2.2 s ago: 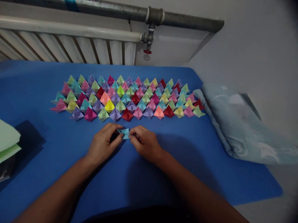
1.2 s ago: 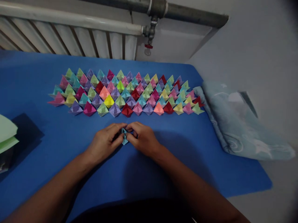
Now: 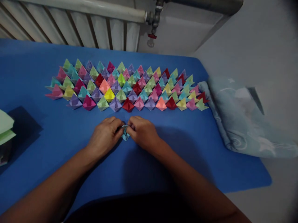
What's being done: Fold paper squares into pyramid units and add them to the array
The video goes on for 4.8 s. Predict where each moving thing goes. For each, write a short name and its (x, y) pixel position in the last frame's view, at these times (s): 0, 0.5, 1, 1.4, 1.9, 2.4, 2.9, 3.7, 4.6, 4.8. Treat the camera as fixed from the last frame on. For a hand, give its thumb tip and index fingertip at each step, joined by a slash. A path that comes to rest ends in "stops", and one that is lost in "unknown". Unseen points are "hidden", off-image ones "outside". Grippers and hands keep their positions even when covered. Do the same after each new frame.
light blue origami unit: (125, 133) (125, 134) (126, 133) (121, 131) (123, 127) (123, 135) (124, 131) stops
left hand: (122, 128)/(122, 130) (122, 128)/(121, 130) (125, 128)/(127, 121) (117, 124)/(122, 119) (116, 126)/(117, 127) (119, 132)/(124, 130) (120, 128)/(120, 130) (121, 127)/(122, 128) stops
right hand: (128, 126)/(128, 129) (129, 127)/(128, 129) (129, 128)/(127, 126) (127, 131)/(129, 126) (131, 129)/(126, 129) (132, 132)/(127, 135) (126, 134)/(126, 127) (130, 130)/(129, 132) (128, 127)/(129, 127) (128, 127)/(129, 127)

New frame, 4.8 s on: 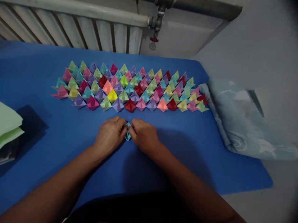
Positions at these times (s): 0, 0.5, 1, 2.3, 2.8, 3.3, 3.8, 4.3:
left hand: (125, 126)/(125, 129) (123, 127)/(123, 130) (123, 128)/(124, 128) (117, 131)/(121, 130) (123, 137)/(126, 138) (123, 138)/(127, 136) (114, 137)/(120, 135) (129, 142)/(123, 133)
right hand: (130, 127)/(131, 127) (131, 126)/(131, 128) (132, 128)/(132, 129) (139, 133)/(137, 134) (136, 138)/(130, 138) (136, 137)/(130, 139) (139, 132)/(135, 134) (137, 127)/(125, 118)

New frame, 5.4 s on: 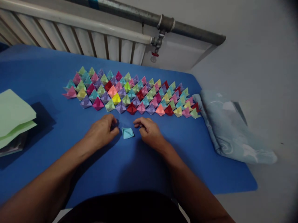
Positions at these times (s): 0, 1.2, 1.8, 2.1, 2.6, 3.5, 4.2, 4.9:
light blue origami unit: (128, 133) (125, 134) (124, 135) (128, 132) (131, 133) (68, 98) (70, 100) (73, 100)
left hand: (118, 129)/(116, 126) (121, 130)/(121, 132) (121, 130)/(120, 132) (121, 129)/(121, 126) (132, 140)/(133, 139) (67, 103)/(69, 105) (66, 103)/(66, 97) (68, 104)/(72, 102)
right hand: (140, 128)/(131, 125) (127, 129)/(127, 132) (127, 128)/(127, 130) (131, 129)/(129, 126) (138, 124)/(137, 123) (134, 123)/(135, 124) stops

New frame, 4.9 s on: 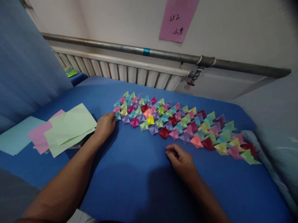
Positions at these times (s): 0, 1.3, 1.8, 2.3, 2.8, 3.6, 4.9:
light green paper square: (73, 124) (75, 121) (74, 123) (147, 190) (139, 198) (145, 207) (144, 204)
left hand: (114, 119)/(116, 117) (84, 128)/(86, 122) (73, 137)/(80, 133) (130, 207)/(136, 210) (120, 206)/(124, 214) (119, 210)/(127, 221) unknown
right hand: (167, 151)/(166, 151) (166, 152)/(165, 153) (170, 158)/(169, 157) (187, 209)/(177, 200) (177, 220)/(165, 206) outside (175, 213)/(168, 211)

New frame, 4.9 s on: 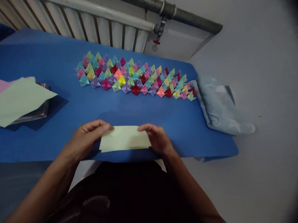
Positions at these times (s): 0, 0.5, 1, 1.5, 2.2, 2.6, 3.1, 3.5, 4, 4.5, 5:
light green paper square: (126, 138) (129, 130) (129, 122) (125, 126) (122, 124) (122, 124) (122, 124) (123, 125) (130, 133) (132, 138) (134, 137)
right hand: (145, 129)/(141, 131) (144, 130)/(140, 128) (141, 128)/(140, 124) (136, 132)/(135, 127) (141, 132)/(138, 133) (139, 130)/(141, 133) (141, 130)/(139, 128) (140, 135)/(135, 128) (136, 135)/(137, 120) (132, 129)/(128, 121) (145, 139)/(142, 135)

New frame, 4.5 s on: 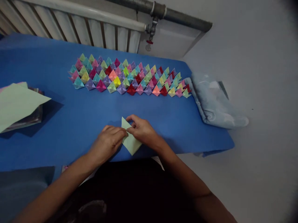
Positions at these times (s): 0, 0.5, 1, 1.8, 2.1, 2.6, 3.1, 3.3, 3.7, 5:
light green paper square: (130, 138) (131, 136) (130, 133) (130, 129) (129, 129) (128, 131) (130, 133) (130, 134) (134, 142) (136, 159)
left hand: (123, 135)/(128, 136) (126, 145)/(129, 138) (126, 140)/(128, 139) (123, 136)/(127, 134) (121, 139)/(134, 136) (115, 147)/(125, 141) (111, 146)/(125, 140) (111, 146)/(125, 140) (122, 146)/(119, 138) (130, 163)/(125, 165)
right hand: (129, 129)/(124, 121) (143, 138)/(139, 134) (144, 140)/(141, 139) (144, 134)/(143, 136) (144, 137)/(134, 133) (132, 133)/(130, 124) (131, 137)/(131, 129) (131, 137)/(132, 129) (132, 145)/(138, 136) (132, 159)/(131, 157)

